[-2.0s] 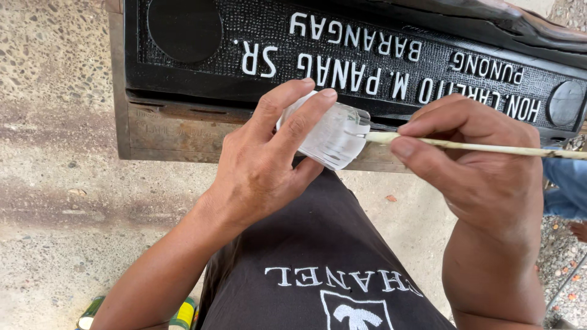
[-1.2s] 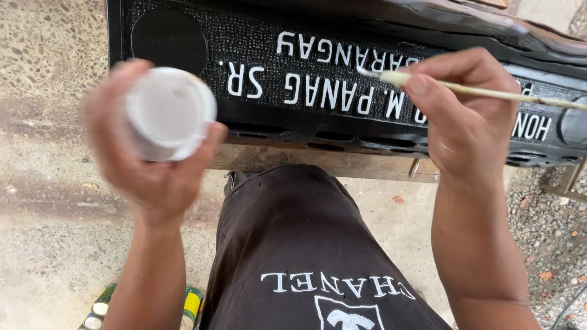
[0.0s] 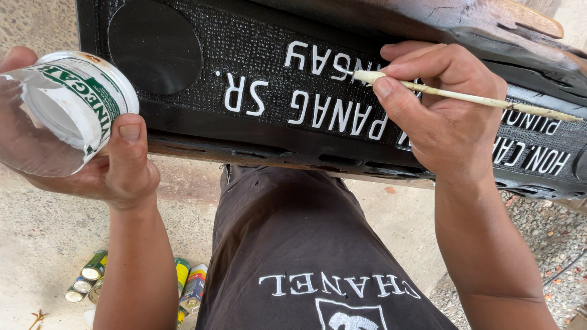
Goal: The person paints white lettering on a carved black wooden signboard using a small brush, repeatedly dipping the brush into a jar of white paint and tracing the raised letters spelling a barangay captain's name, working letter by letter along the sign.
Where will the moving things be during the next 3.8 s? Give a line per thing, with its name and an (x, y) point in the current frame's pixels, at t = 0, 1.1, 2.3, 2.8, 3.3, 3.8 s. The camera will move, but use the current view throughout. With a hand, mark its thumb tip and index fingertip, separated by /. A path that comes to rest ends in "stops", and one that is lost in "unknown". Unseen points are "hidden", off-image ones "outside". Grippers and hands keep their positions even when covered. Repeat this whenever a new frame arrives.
clear plastic paint cup with vinegar label: (62, 112) (60, 112) (68, 123) (323, 176) (323, 196) (322, 185)
thin pale paintbrush: (459, 96) (465, 96) (498, 110) (480, 257) (452, 246) (502, 239)
left hand: (135, 114)/outside (137, 115)/outside (141, 124)/outside (320, 190)/(320, 144) (320, 206)/(332, 172) (319, 203)/(324, 156)
right hand: (382, 77)/(397, 73) (388, 77)/(402, 72) (437, 90)/(453, 81) (386, 220)/(407, 208) (353, 212)/(367, 203) (443, 218)/(441, 212)

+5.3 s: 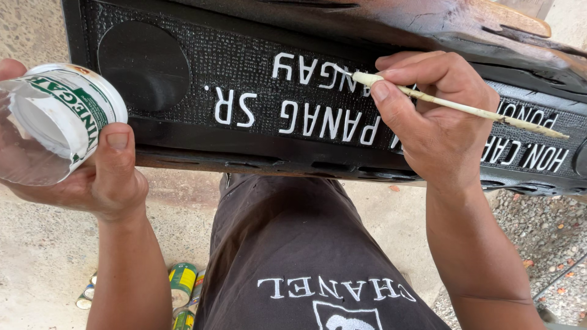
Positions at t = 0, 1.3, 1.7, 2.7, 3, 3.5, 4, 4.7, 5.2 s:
clear plastic paint cup with vinegar label: (53, 124) (52, 126) (54, 126) (50, 125) (47, 126) (58, 132) (316, 181) (314, 194) (258, 190)
thin pale paintbrush: (453, 105) (453, 109) (454, 109) (455, 110) (457, 105) (488, 118) (474, 253) (492, 242) (507, 175)
left hand: (122, 124)/outside (121, 127)/(5, 90) (120, 125)/outside (124, 124)/outside (119, 129)/outside (124, 129)/outside (317, 197)/(311, 151) (316, 211)/(311, 169) (291, 195)/(237, 159)
right hand: (380, 82)/(395, 74) (378, 83)/(394, 81) (378, 85)/(394, 82) (376, 89)/(390, 89) (381, 81)/(397, 82) (416, 87)/(427, 92) (383, 215)/(401, 208) (421, 218)/(424, 212) (454, 154)/(455, 151)

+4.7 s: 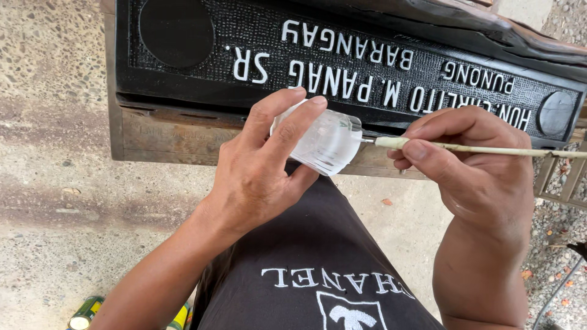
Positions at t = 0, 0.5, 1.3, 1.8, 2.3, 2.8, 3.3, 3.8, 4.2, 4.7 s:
clear plastic paint cup with vinegar label: (321, 138) (272, 131) (117, 97) (121, 96) (121, 95) stops
thin pale paintbrush: (477, 148) (479, 96) (429, 50) (425, 53) (424, 52) (425, 53) (428, 52) (432, 50) stops
left hand: (323, 163)/(319, 103) (299, 145)/(257, 91) (173, 93)/(48, 55) (180, 97)/(60, 53) (180, 95)/(62, 54) (181, 95)/(63, 53) (183, 95)/(70, 54) (179, 96)/(65, 54) (176, 96)/(63, 55) (176, 95)/(62, 51)
right hand: (416, 144)/(417, 139) (435, 87)/(436, 86) (368, 49)/(376, 44) (364, 51)/(371, 46) (364, 52)/(372, 45) (364, 52)/(373, 47) (367, 50)/(376, 46) (370, 48)/(380, 45) stops

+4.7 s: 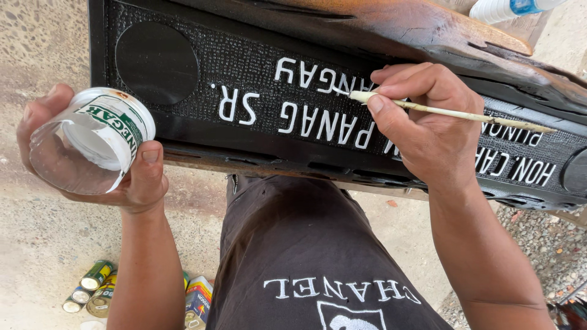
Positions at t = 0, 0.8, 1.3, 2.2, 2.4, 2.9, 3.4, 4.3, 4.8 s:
clear plastic paint cup with vinegar label: (92, 140) (91, 141) (94, 140) (235, 218) (230, 250) (292, 296) (365, 275) (393, 236) (205, 182)
thin pale paintbrush: (446, 112) (445, 112) (449, 108) (461, 315) outside outside (496, 326) (558, 280) (527, 195)
left hand: (156, 137)/(25, 103) (152, 140)/(28, 108) (150, 138)/(26, 102) (262, 231)/(226, 190) (255, 259)/(222, 226) (287, 298)/(283, 289) (356, 271)/(375, 278) (385, 250)/(403, 212) (252, 185)/(181, 142)
right hand: (375, 94)/(389, 95) (375, 97)/(387, 98) (380, 96)/(393, 97) (411, 281)/(421, 284) (382, 322)/outside outside (393, 297)/(408, 282) (515, 270)/(513, 261) (473, 171)/(470, 171)

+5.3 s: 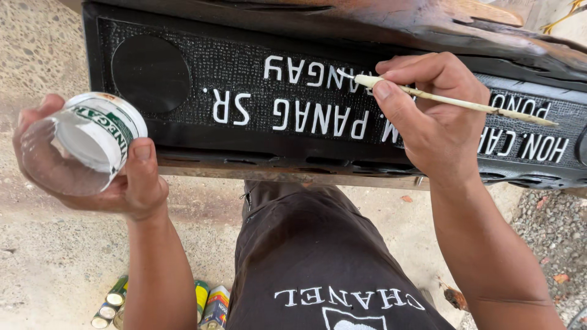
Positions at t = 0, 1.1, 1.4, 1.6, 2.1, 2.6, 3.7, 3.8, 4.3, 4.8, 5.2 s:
clear plastic paint cup with vinegar label: (83, 143) (85, 147) (86, 147) (86, 147) (87, 147) (88, 146) (88, 143) (87, 142) (88, 142) (87, 141) (129, 165)
thin pale paintbrush: (448, 100) (440, 99) (441, 98) (441, 99) (439, 97) (439, 99) (438, 102) (439, 99) (445, 98) (439, 99) (484, 131)
left hand: (143, 133)/(35, 112) (143, 136)/(45, 104) (146, 139)/(47, 107) (145, 137)/(42, 105) (147, 137)/(42, 106) (149, 135)/(44, 102) (149, 137)/(38, 101) (148, 138)/(37, 101) (150, 135)/(42, 106) (151, 136)/(43, 110) (185, 155)/(71, 130)
right hand: (383, 84)/(395, 75) (374, 83)/(387, 80) (374, 80)/(389, 77) (375, 81)/(389, 81) (377, 81)/(391, 80) (371, 80)/(389, 82) (368, 86)/(380, 88) (368, 84)/(383, 83) (373, 83)/(387, 82) (369, 81)/(383, 80) (428, 110)/(437, 111)

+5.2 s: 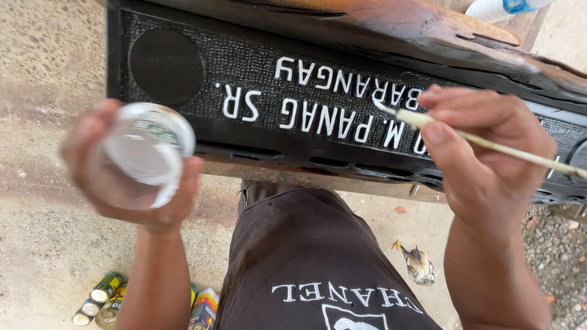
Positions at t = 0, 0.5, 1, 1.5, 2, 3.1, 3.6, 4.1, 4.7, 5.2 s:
clear plastic paint cup with vinegar label: (142, 156) (325, 198) (339, 214) (343, 224) (338, 220) (106, 111) (109, 117) stops
thin pale paintbrush: (486, 144) (480, 253) (473, 270) (478, 263) (501, 246) (460, 87) (455, 90) stops
left hand: (196, 150)/(92, 117) (329, 213)/(318, 170) (336, 222)/(334, 194) (345, 231)/(338, 206) (343, 231)/(337, 195) (159, 109)/(46, 71) (157, 110)/(53, 88) (155, 109)/(79, 91) (153, 109)/(66, 91) (154, 108)/(65, 90)
right hand: (434, 121)/(442, 123) (412, 225)/(428, 221) (377, 239)/(391, 227) (402, 240)/(410, 228) (450, 236)/(448, 235) (392, 78)/(404, 69) (383, 76)/(399, 74) (386, 78)/(401, 74) stops

